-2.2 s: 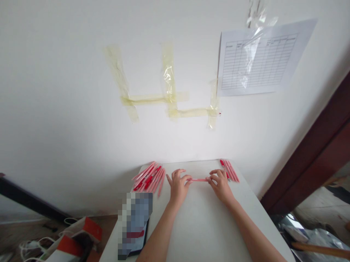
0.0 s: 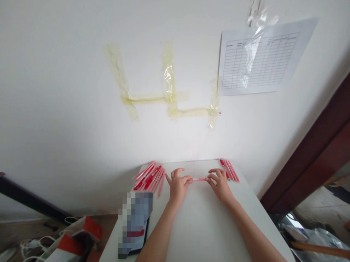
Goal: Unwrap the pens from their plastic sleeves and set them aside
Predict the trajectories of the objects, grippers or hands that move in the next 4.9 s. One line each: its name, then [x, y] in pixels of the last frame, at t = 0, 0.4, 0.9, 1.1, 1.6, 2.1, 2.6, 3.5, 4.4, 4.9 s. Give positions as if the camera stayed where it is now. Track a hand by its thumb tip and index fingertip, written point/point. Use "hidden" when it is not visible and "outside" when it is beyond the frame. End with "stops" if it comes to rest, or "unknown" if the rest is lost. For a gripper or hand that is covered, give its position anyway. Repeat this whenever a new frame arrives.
red pen in clear sleeve: [199, 180] [198, 180] [198, 179] [198, 180] [199, 178] [201, 179] [217, 176] [218, 180] stops
right hand: [207, 179]/[207, 181] [207, 178]/[206, 183] [207, 178]/[206, 177] [204, 181]/[201, 174] [208, 178]/[203, 176] [204, 181]/[200, 178] [221, 169]/[217, 168] [227, 167]/[223, 179] [226, 168]/[224, 180] [226, 167]/[220, 175]

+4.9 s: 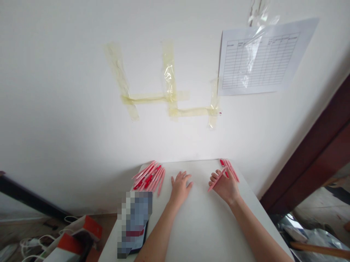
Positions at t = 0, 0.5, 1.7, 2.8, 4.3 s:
red pen in clear sleeve: [218, 179] [217, 173] [221, 172] stops
right hand: [225, 167]/[220, 175] [215, 172]/[217, 164] [225, 177]/[222, 175] [226, 172]/[224, 172] [207, 181]/[203, 175]

